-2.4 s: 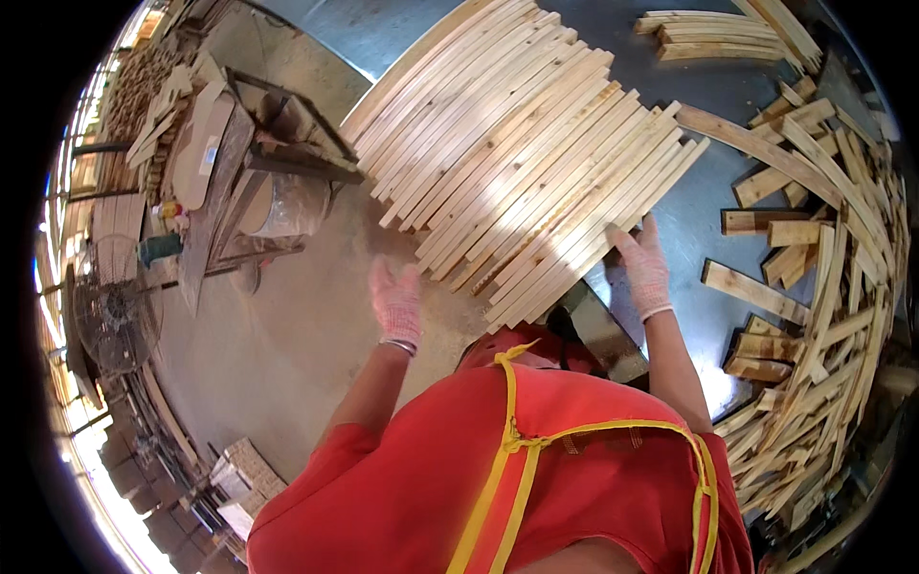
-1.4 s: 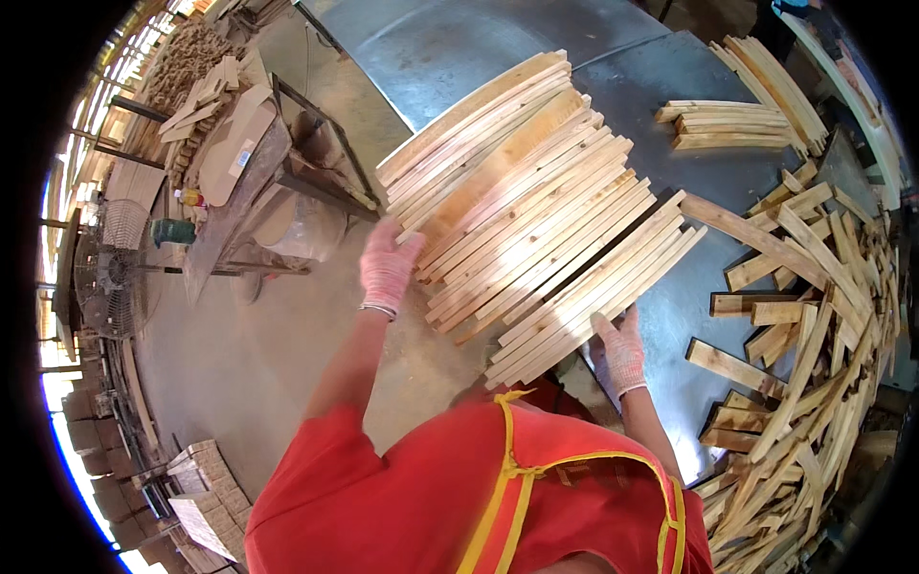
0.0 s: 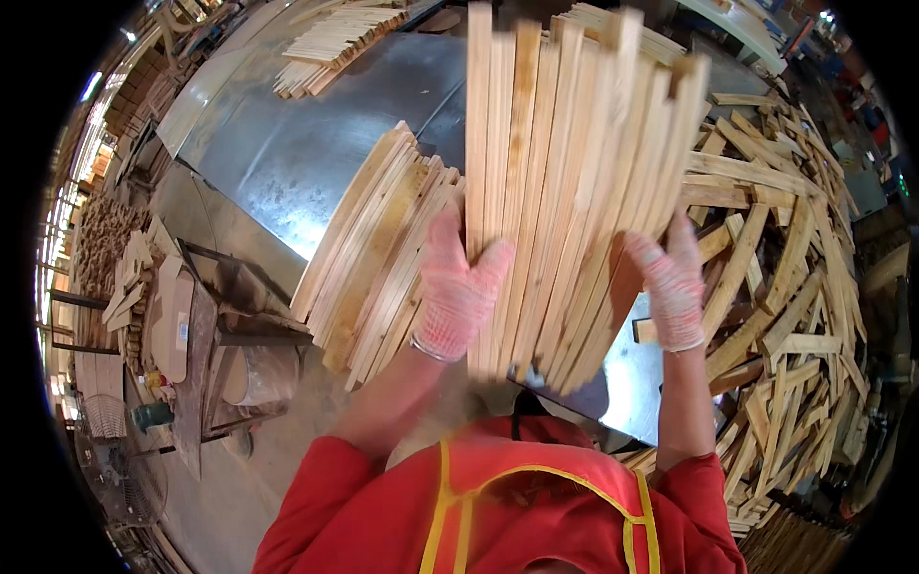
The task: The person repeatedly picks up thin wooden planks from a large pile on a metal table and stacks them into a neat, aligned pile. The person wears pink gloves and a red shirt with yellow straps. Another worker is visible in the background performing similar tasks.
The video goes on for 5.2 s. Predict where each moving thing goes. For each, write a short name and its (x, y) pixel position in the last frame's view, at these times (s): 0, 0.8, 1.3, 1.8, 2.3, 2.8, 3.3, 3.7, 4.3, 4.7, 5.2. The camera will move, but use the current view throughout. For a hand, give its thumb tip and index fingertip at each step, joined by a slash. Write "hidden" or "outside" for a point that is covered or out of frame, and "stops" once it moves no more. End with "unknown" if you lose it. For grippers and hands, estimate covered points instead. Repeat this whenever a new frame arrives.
bundle of pale wooden planks: (567, 201) (466, 311) (450, 303) (463, 295) (454, 258) (344, 209) (318, 189) (318, 206) stops
thin wooden plank: hidden hidden hidden hidden hidden hidden (687, 390) (670, 375) (453, 236) (350, 215) (350, 212)
orange-brown wooden plank: hidden hidden hidden hidden hidden hidden hidden hidden (665, 303) (469, 255) (488, 198)
left hand: (508, 245)/(462, 199) (418, 317)/(427, 292) (458, 427)/(460, 413) (479, 396)/(461, 356) (434, 340)/(430, 321) (397, 295)/(398, 268) (342, 266)/(342, 228) (465, 349)/(477, 306) (400, 296)/(401, 286) (358, 272)/(352, 240) (465, 281)/(471, 269)
right hand: (629, 230)/(656, 189) (547, 355)/(553, 335) (533, 360)/(530, 327) (537, 352)/(536, 327) (510, 348)/(530, 308) (389, 260)/(395, 259) (614, 289)/(656, 290) (615, 368)/(649, 384) (606, 326)/(613, 320) (447, 331)/(454, 325) (581, 287)/(583, 289)

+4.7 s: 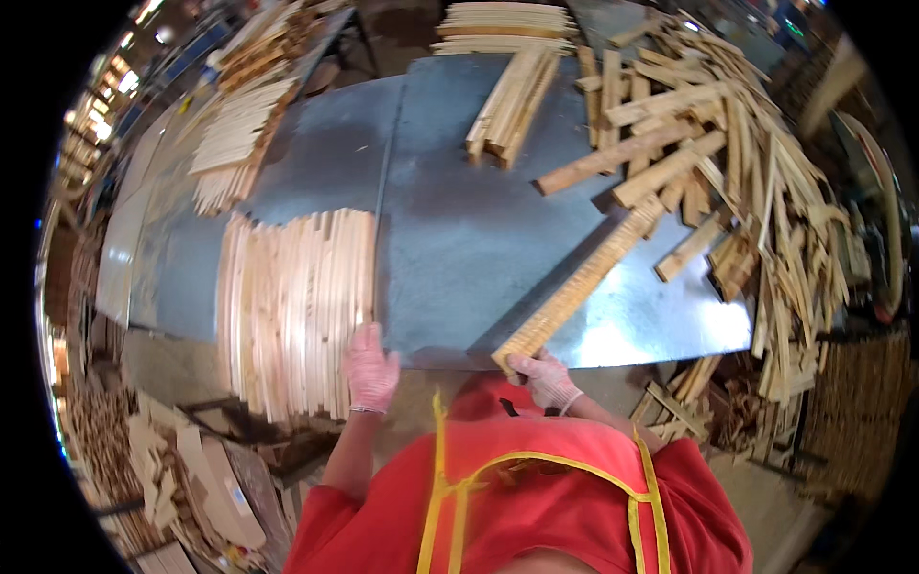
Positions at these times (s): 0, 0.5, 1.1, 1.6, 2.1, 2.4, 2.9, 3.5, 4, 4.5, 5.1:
orange-brown wooden plank: (582, 284) (503, 249) (409, 241) (277, 340) (284, 329) stops
tan wooden plank: (669, 168) (669, 168) (559, 233) (455, 279) (385, 269) (363, 265) (370, 289) (370, 289) (370, 289) hidden hidden
pair of wooden planks: hidden hidden hidden hidden hidden (774, 294) (750, 299) (593, 289) (511, 280) (382, 294) (386, 285)
tan wooden plank: hidden hidden hidden hidden hidden hidden hidden hidden hidden (699, 180) (606, 231)
left hand: (393, 352)/(372, 324) (494, 308)/(489, 296) (445, 327)/(441, 315) (362, 320)/(344, 313) (364, 338)/(351, 327) (362, 330)/(346, 304) (502, 290)/(489, 248) (530, 328)/(525, 316) (487, 352)/(474, 340) (421, 354)/(396, 324) (513, 319)/(507, 307)
right hand: (512, 360)/(512, 351) (597, 263)/(598, 263) (563, 252)/(560, 237) (454, 320)/(451, 304) (568, 271)/(571, 261) (761, 314)/(750, 306) (780, 294)/(771, 289) (553, 324)/(552, 318) (539, 327)/(530, 313) (696, 206)/(689, 209) (536, 315)/(525, 311)

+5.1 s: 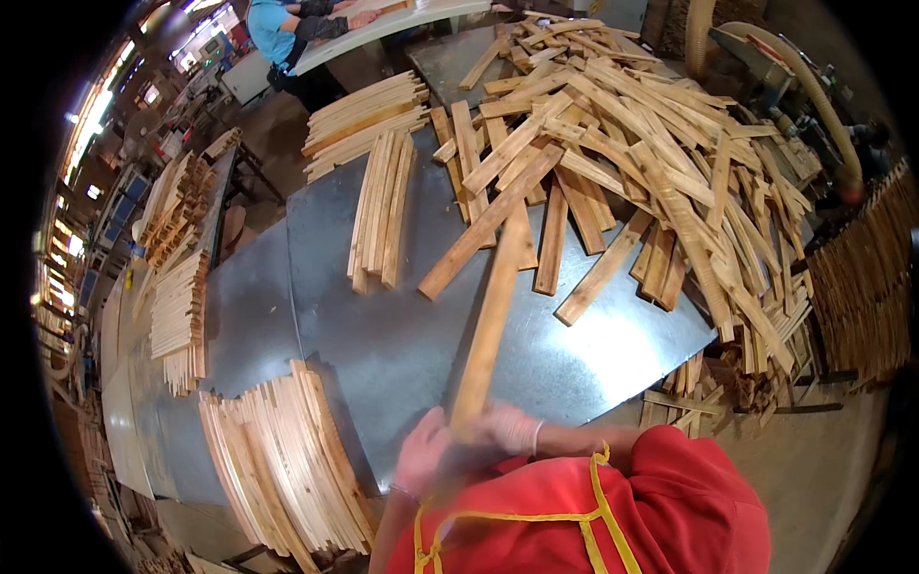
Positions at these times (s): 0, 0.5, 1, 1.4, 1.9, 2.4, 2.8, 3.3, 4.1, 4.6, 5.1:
tan wooden plank: (491, 323) (356, 419) (349, 445) (349, 445) (349, 445) hidden hidden hidden hidden hidden hidden
pale wooden plank: hidden (750, 304) (747, 304) (727, 308) (657, 264) (421, 408) (342, 450) (365, 455) hidden hidden hidden
golden wooden plank: hidden hidden hidden hidden hidden (622, 241) (622, 241) (612, 230) (366, 423) (365, 457) hidden
pair of long wooden planks: hidden hidden hidden hidden hidden hidden hidden (651, 161) (651, 161) (621, 140) (552, 281)
left hand: (446, 433)/(442, 418) (370, 483)/(359, 475) (449, 430)/(424, 404) (531, 417)/(522, 392) (525, 442)/(511, 416) (442, 439)/(426, 423) (366, 495)/(331, 480) (515, 435)/(492, 409) (381, 479)/(356, 465) (464, 450)/(432, 424) (552, 342)/(545, 319)
right hand: (465, 422)/(457, 418) (623, 330)/(625, 322) (731, 295)/(727, 294) (690, 347)/(702, 331) (639, 342)/(651, 316) (518, 410)/(520, 379) (660, 221)/(673, 198) (647, 304)/(657, 269) (634, 287)/(655, 253) (653, 210)/(662, 175) (579, 356)/(546, 342)

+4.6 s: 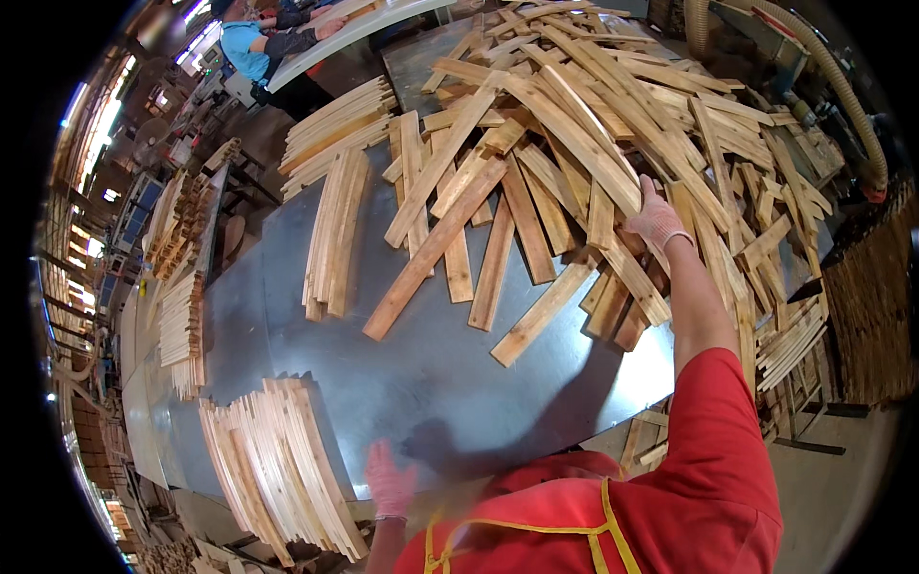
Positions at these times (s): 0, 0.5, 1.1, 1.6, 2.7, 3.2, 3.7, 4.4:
pair of long wooden planks: (582, 143) (455, 334) (371, 424) (327, 458) (329, 458) hidden hidden hidden
pale wooden plank: hidden (567, 273) (567, 273) (539, 285) (339, 446) (331, 454) hidden hidden
thin wooden plank: hidden hidden hidden hidden (466, 387) (344, 444) (348, 459) hidden
thin wooden plank: hidden hidden hidden hidden hidden (637, 304) (576, 321) (361, 444)
left hand: (411, 468)/(382, 441) (466, 390)/(473, 360) (407, 452)/(367, 434) (389, 450)/(357, 430) (386, 478)/(350, 458) (370, 487)/(347, 464) (495, 435)/(474, 403) (383, 485)/(373, 480)
right hand: (626, 226)/(644, 181) (490, 411)/(469, 386) (414, 490)/(416, 469) (540, 335)/(566, 294) (476, 386)/(487, 353) (535, 345)/(558, 312) (564, 389)/(589, 353) (656, 289)/(683, 268)

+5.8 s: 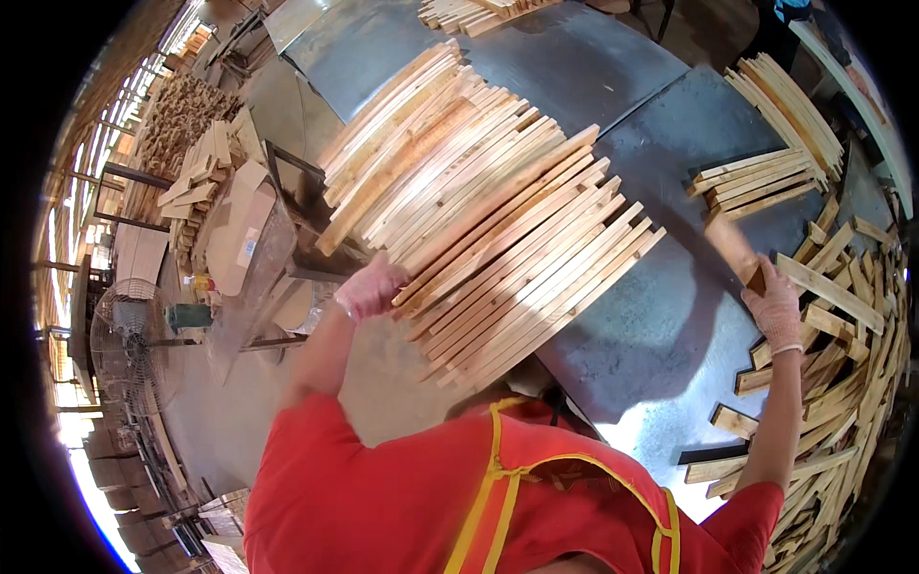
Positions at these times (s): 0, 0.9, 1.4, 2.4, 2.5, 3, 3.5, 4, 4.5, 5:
few brownish wooden planks: (495, 212) (413, 169) (418, 172) (418, 172) (418, 172) (418, 172) (418, 172) (418, 172) (418, 172) hidden
bundle of curved wooden planks: (546, 287) (547, 285) (555, 269) (687, 107) (669, 94) (554, 262) (545, 261) (526, 242) (537, 260) (542, 247)
curved tan wooden plank: hidden hidden hidden hidden hidden hidden (581, 287) (605, 214) (450, 174) hidden
curved wooden plank: hidden hidden hidden hidden hidden (589, 304) (586, 304) (629, 275) (594, 288) (564, 262)
left hand: (389, 259)/(398, 273) (392, 233)/(385, 212) (438, 307)/(447, 315) (586, 118)/(560, 52) (576, 145)/(563, 76) (488, 233)/(504, 221) (473, 310)/(490, 275) (551, 297)/(558, 266) (422, 217)/(414, 178) (453, 226)/(443, 185)
right hand: (753, 296)/(761, 255) (580, 310)/(615, 304) (568, 309)/(608, 309) (743, 231)/(800, 204) (708, 233)/(777, 198) (571, 333)/(601, 309) (512, 347)/(549, 334) (550, 361)/(588, 341) (542, 304)/(571, 298) (707, 378)/(730, 380)

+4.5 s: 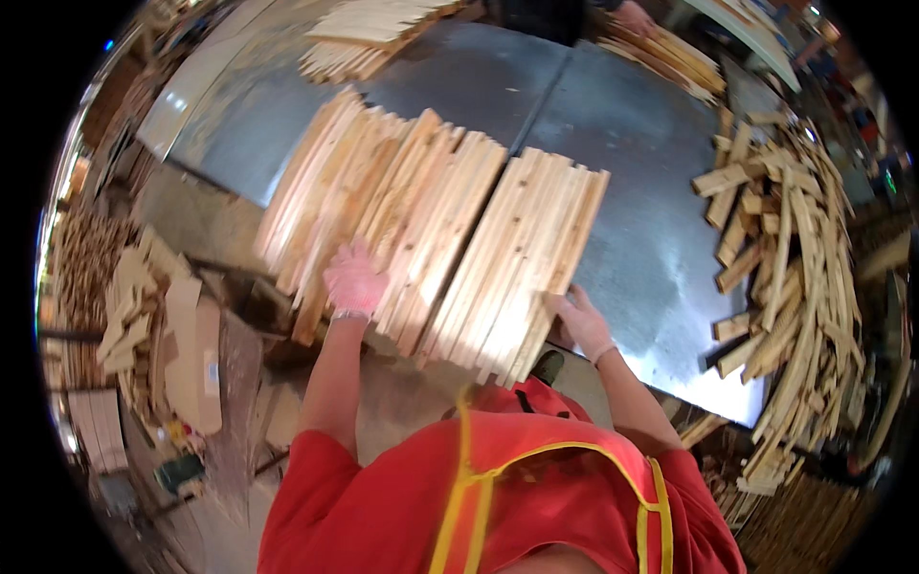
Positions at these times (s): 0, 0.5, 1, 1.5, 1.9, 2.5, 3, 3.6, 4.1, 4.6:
curved wooden plank: (567, 270) (528, 260) hidden hidden hidden hidden hidden hidden hidden hidden
pale wooden plank: hidden (791, 256) (762, 275) (708, 269) (605, 268) (562, 270) (562, 270) (562, 270) (562, 270) hidden
saw-marked yellow wooden plank: hidden (784, 337) (784, 337) (762, 337) (684, 342) (688, 332) (678, 328) (681, 325) (627, 289) (563, 277)
small bunch of wooden planks: hidden hidden hidden hidden hidden (721, 306) (726, 287) (717, 323) (674, 301) (574, 269)
left hand: (380, 274)/(357, 238) (420, 269)/(395, 232) (655, 355)/(640, 306) (668, 323)/(659, 304) (562, 357)/(553, 322) (619, 376)/(627, 338) (617, 374)/(628, 339) (612, 367)/(620, 331) (571, 369)/(570, 349) (546, 370)/(539, 329)
right hand: (539, 302)/(552, 288) (695, 294)/(712, 286) (707, 336)/(720, 316) (763, 344)/(755, 344) (632, 378)/(630, 371) (725, 357)/(734, 339) (742, 313)/(754, 288) (734, 360)/(740, 332) (665, 326)/(677, 306) (691, 297)/(696, 279)

